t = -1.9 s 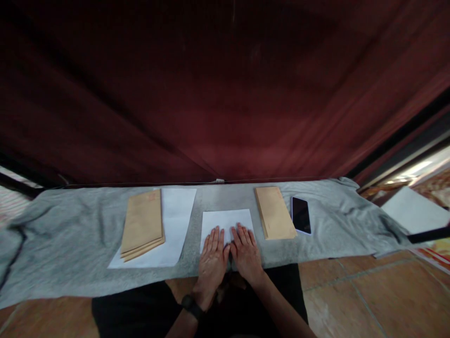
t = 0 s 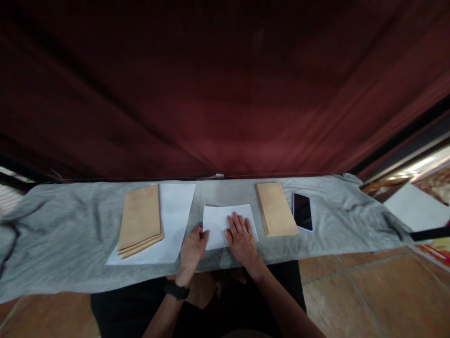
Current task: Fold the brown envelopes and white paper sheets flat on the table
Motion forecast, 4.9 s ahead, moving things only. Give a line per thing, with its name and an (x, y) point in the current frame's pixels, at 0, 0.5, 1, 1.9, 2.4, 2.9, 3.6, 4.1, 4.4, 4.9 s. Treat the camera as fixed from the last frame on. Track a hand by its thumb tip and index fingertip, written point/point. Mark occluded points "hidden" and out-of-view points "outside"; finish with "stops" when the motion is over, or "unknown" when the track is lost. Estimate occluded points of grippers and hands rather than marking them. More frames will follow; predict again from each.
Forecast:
folded white paper sheet: (229, 226) (228, 226) (228, 225) (228, 225) (228, 225) (228, 225) (228, 226) (214, 201) (220, 204) (226, 227)
left hand: (206, 231)/(205, 234) (206, 232)/(204, 235) (207, 227)/(205, 220) (223, 224)/(223, 211) (215, 229)/(207, 215) (219, 242)/(217, 226) (209, 234)/(204, 228) (196, 218)/(197, 218) (212, 239)/(221, 231) (216, 258)/(227, 250)
right hand: (227, 233)/(228, 218) (238, 227)/(244, 212) (239, 228)/(245, 213) (227, 221)/(229, 210) (237, 225)/(243, 211) (238, 249)/(238, 232) (246, 255)/(250, 236) (252, 246)/(253, 228) (249, 245)/(252, 226) (247, 253)/(238, 240)

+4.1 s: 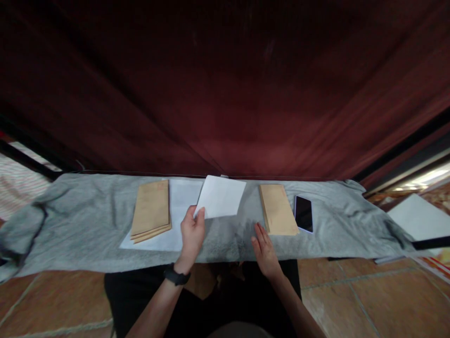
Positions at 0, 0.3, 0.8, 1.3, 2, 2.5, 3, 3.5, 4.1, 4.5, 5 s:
folded white paper sheet: (220, 196) (225, 201) (229, 223) (230, 222) (230, 221) (230, 215) (229, 212) stops
left hand: (203, 209)/(204, 210) (217, 231)/(225, 224) (219, 250)/(229, 244) (220, 252)/(226, 239) (218, 247)/(224, 240) (216, 224)/(215, 231) (215, 215)/(212, 220) (214, 209)/(211, 213) (215, 207)/(211, 209) (215, 207)/(211, 209) (225, 215)/(226, 207)
right hand: (253, 241)/(255, 225) (251, 240)/(254, 223) (248, 248)/(240, 236) (251, 245)/(242, 236) (250, 242)/(242, 238) (247, 223)/(246, 226) (244, 216)/(247, 221) (243, 209)/(246, 211) (239, 207)/(241, 200) (230, 219)/(231, 207) (230, 220)/(230, 207)

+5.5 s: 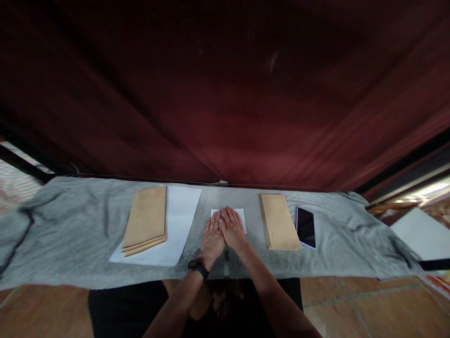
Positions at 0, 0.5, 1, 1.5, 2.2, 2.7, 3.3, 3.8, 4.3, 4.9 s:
left hand: (220, 231)/(224, 217) (220, 227)/(216, 214) (227, 231)/(225, 217) (233, 235)/(229, 220) (233, 236)/(230, 220) unknown
right hand: (222, 220)/(222, 210) (233, 222)/(237, 209) (240, 224)/(243, 211) (247, 224)/(247, 213) (243, 222)/(241, 228) (248, 217)/(241, 218) (246, 219)/(244, 217) (231, 229)/(230, 218) (231, 232)/(233, 218) (238, 228)/(240, 216)

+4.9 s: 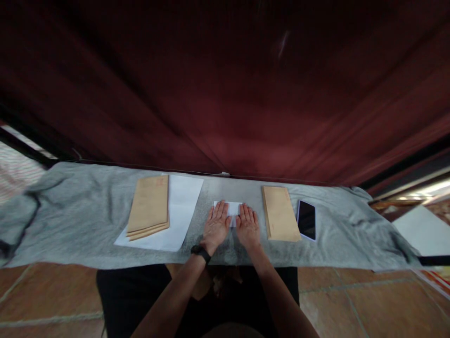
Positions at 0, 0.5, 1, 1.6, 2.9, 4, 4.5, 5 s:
left hand: (229, 218)/(227, 205) (229, 220)/(224, 205) (229, 220)/(225, 206) (234, 234)/(238, 221) (234, 239)/(235, 223) (233, 234)/(235, 219) (235, 220)/(236, 207) (228, 221)/(221, 205)
right hand: (239, 219)/(241, 206) (243, 220)/(245, 208) (233, 235)/(234, 221) (238, 239)/(240, 222) (237, 223)/(237, 211) (239, 232)/(238, 218) (240, 231)/(239, 217) (244, 226)/(244, 215)

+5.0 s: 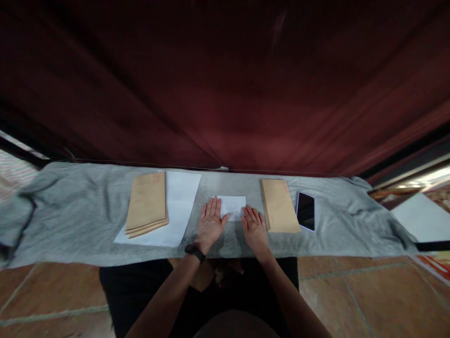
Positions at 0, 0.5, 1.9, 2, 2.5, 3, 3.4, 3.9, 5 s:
left hand: (227, 216)/(219, 200) (229, 217)/(220, 200) (226, 215)/(220, 200) (225, 215)/(219, 201) (233, 225)/(227, 206) (220, 208)/(224, 206) (215, 216)/(212, 205) (215, 219)/(212, 208) (228, 215)/(223, 201)
right hand: (243, 220)/(243, 209) (248, 219)/(246, 207) (244, 200)/(242, 197) (244, 200)/(242, 198) (243, 198)/(242, 195) (242, 205)/(244, 200) (243, 204)/(246, 194) (230, 218)/(228, 206) (244, 217)/(247, 204)

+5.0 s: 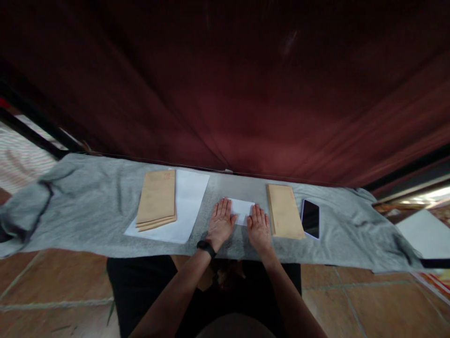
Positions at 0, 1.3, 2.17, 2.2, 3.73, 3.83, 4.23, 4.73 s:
brown paper envelope: (157, 195) (157, 195) (157, 195) (157, 195) hidden (144, 189) (199, 195) (218, 207)
left hand: (235, 216)/(230, 202) (230, 221)/(228, 206) (228, 232)/(227, 217) (228, 232)/(227, 218) unknown
right hand: (250, 219)/(253, 207) (241, 222)/(242, 209) (235, 223)/(234, 211) (234, 223)/(233, 211) (230, 222)/(230, 210) (230, 222)/(230, 210) (233, 219)/(230, 211) (236, 221)/(234, 219)

